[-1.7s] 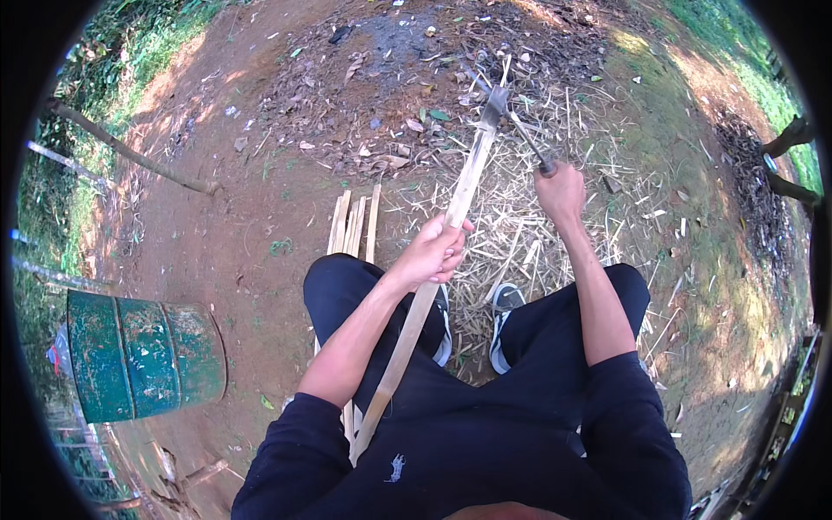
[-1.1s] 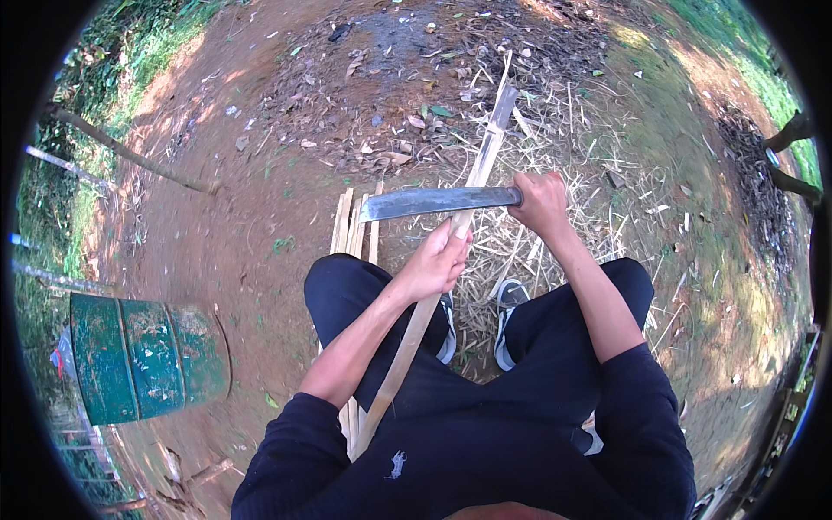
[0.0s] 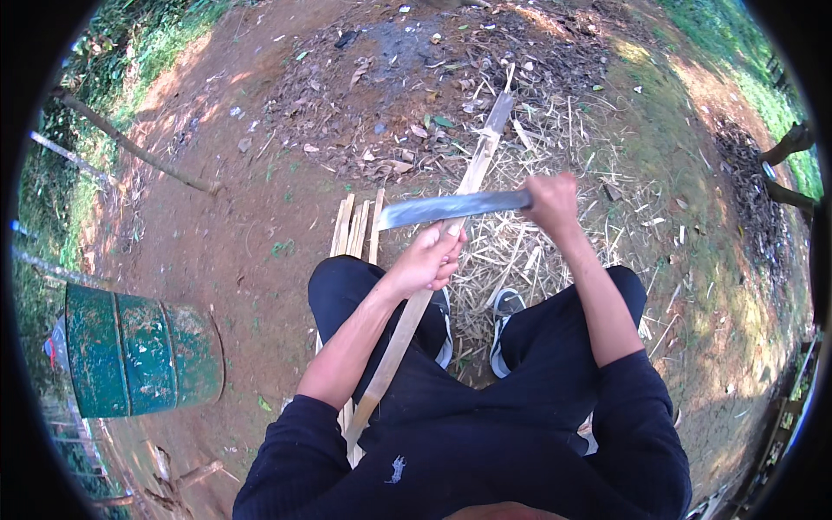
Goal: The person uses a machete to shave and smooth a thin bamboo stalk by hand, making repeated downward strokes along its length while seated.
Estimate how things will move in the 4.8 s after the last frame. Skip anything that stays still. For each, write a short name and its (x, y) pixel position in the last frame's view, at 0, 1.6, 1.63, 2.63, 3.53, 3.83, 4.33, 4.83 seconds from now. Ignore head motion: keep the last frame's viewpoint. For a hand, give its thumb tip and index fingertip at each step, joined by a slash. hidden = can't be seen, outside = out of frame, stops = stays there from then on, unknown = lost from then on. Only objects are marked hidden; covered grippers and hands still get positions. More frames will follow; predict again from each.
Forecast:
machete: (471, 204) (499, 147) (483, 162) (536, 126) (503, 142) (460, 209) (552, 134) (533, 130)
long flat bamboo strip: (429, 278) (438, 265) (441, 264) (438, 294) (439, 283) (438, 286) (446, 291) (437, 280)
left hand: (456, 227)/(464, 242) (466, 224)/(483, 220) (469, 226)/(484, 225) (475, 246)/(483, 256) (473, 244)/(475, 252) (474, 238)/(477, 246) (478, 259)/(480, 268) (446, 212)/(477, 233)
right hand: (524, 185)/(533, 191) (537, 180)/(544, 187) (535, 191)/(541, 196) (562, 174)/(566, 180) (544, 179)/(550, 184) (522, 202)/(528, 203) (567, 174)/(571, 179) (563, 174)/(566, 180)

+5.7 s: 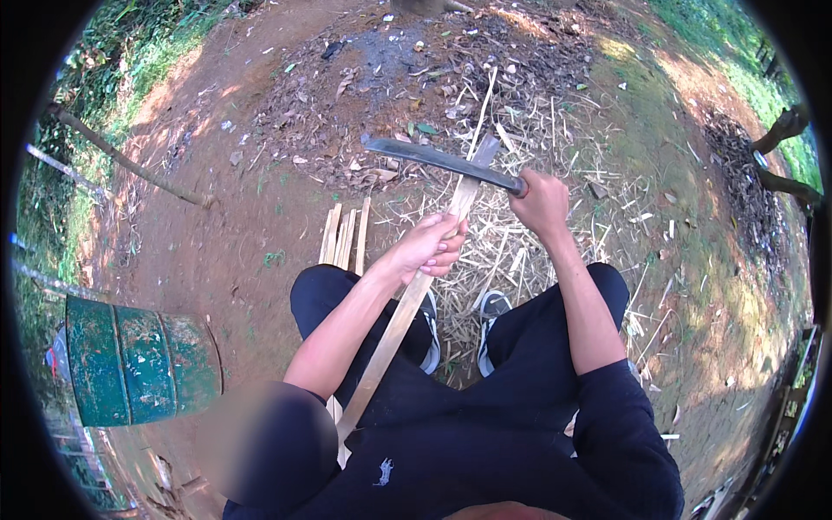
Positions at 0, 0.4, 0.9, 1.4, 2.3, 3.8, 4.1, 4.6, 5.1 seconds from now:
machete: (455, 164) (435, 204) (423, 201) (430, 192) (429, 202) (530, 145) (492, 135) (433, 189) (436, 193)
long flat bamboo strip: (420, 283) (411, 301) (400, 305) (404, 303) (400, 304) (406, 297) (402, 297) (401, 301) (404, 303)
left hand: (456, 211)/(463, 232) (445, 226)/(454, 248) (433, 224)/(440, 238) (440, 229)/(444, 244) stops
right hand: (517, 185)/(525, 190) (494, 207)/(499, 203) (477, 212)/(482, 202) (481, 215)/(489, 218) (480, 210)/(488, 208) (546, 185)/(546, 186) (509, 188)/(514, 194) (484, 209)/(494, 195) (490, 208)/(502, 207)

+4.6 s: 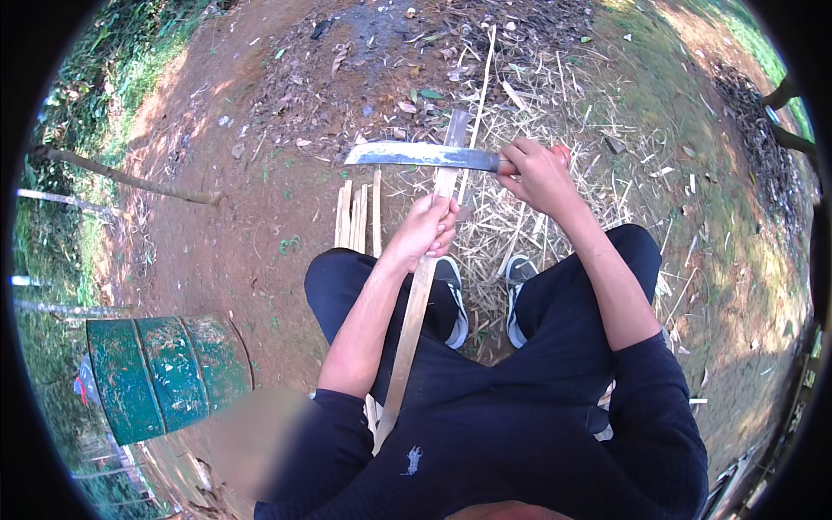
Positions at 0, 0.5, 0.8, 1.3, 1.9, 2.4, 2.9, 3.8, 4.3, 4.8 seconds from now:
machete: (445, 156) (448, 159) (442, 155) (442, 176) (500, 89) (428, 168) (531, 77) (570, 82) (437, 167) (567, 91)
left hand: (446, 194)/(455, 210) (450, 198)/(459, 214) (455, 198)/(463, 213) (467, 207)/(470, 227) (447, 192)/(456, 209) (450, 198)/(456, 218) (449, 193)/(457, 212) (445, 192)/(454, 213) (450, 199)/(456, 220) (442, 192)/(446, 210)
right hand: (501, 172)/(510, 156) (507, 170)/(520, 169) (506, 177)/(515, 180) (512, 170)/(517, 173) (527, 143)/(534, 150) (500, 172)/(507, 172) (547, 134)/(548, 140) (577, 130)/(578, 141) (510, 171)/(514, 168) (569, 138)/(567, 145)

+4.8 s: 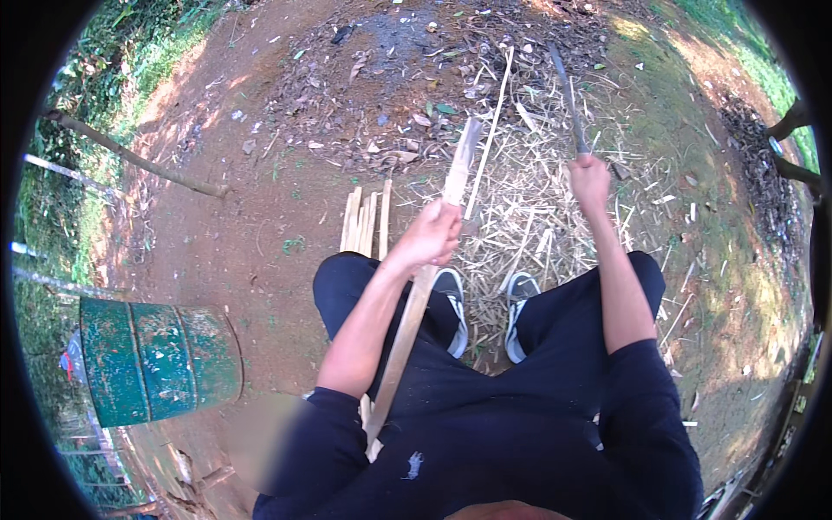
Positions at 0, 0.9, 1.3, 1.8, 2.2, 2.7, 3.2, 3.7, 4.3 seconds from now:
machete: (573, 114) (571, 137) (454, 172) (559, 139) (470, 151) (460, 183) (515, 133) (451, 183) (456, 179)
right hand: (572, 160)/(570, 167) (564, 171)/(566, 176) (519, 187)/(524, 189) (563, 167)/(563, 174) (520, 184)/(524, 184) (534, 176)/(534, 176) (534, 168)/(541, 174) (523, 189)/(525, 183) (524, 187)/(527, 183)

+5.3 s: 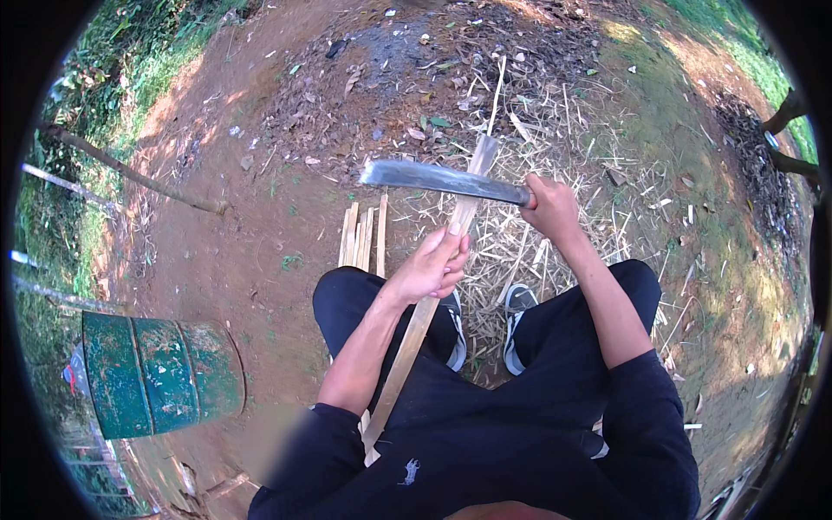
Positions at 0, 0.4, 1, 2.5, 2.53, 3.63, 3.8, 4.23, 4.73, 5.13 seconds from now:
machete: (462, 183) (594, 122) (461, 186) (598, 147) (598, 145) (607, 159) (578, 129) (463, 145) (467, 165) (465, 169)
long flat bamboo strip: (430, 294) (428, 295) (430, 300) (426, 302) (420, 299) (442, 301) (411, 298) (436, 291) stops
left hand: (456, 223)/(464, 250) (456, 222)/(468, 244) (462, 230)/(476, 242) (458, 234)/(468, 234) (451, 229)/(462, 229) (468, 238)/(473, 255) (434, 220)/(448, 232) (464, 212)/(479, 225) (463, 218)/(474, 234) (458, 214)/(470, 232)
right hand: (528, 192)/(532, 188) (584, 162)/(585, 173) (530, 196)/(537, 196) (584, 176)/(585, 182) (581, 175)/(580, 182) (586, 178)/(587, 184) (568, 170)/(569, 180) (535, 173)/(543, 179) (517, 201)/(529, 205) (523, 198)/(529, 199)

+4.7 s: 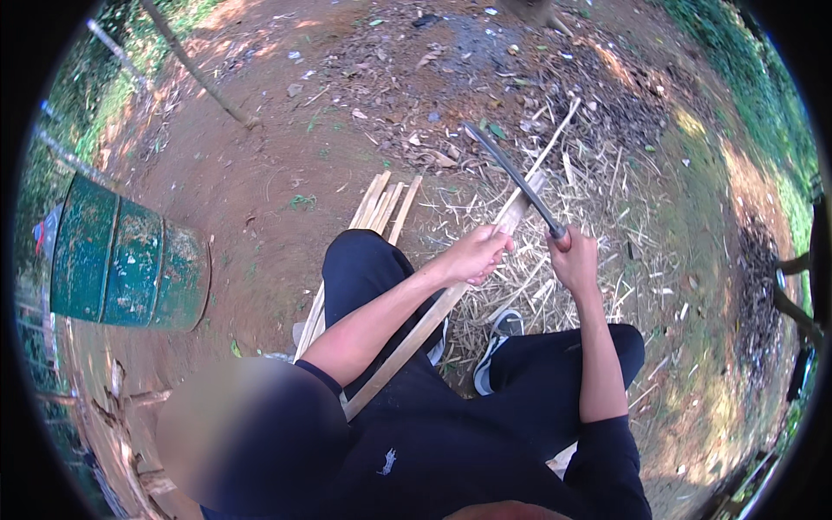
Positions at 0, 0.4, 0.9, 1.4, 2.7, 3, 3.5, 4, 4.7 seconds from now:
machete: (524, 185) (521, 187) (585, 185) (532, 184) (527, 200) (523, 200) (578, 165) (512, 200) (508, 194)
left hand: (507, 231)/(509, 250) (506, 226)/(507, 247) (517, 252)/(516, 269) (512, 232)/(516, 258) (511, 235)/(505, 254) (502, 243)/(498, 263) (496, 221)/(498, 239) (499, 249)/(494, 268) (496, 229)/(499, 254)
right hand: (555, 236)/(564, 244) (563, 236)/(567, 240) (600, 227)/(602, 236) (561, 232)/(569, 240) (573, 233)/(576, 232) (572, 233)/(575, 232) (583, 217)/(585, 225) (574, 225)/(576, 230) (564, 237)/(570, 241)

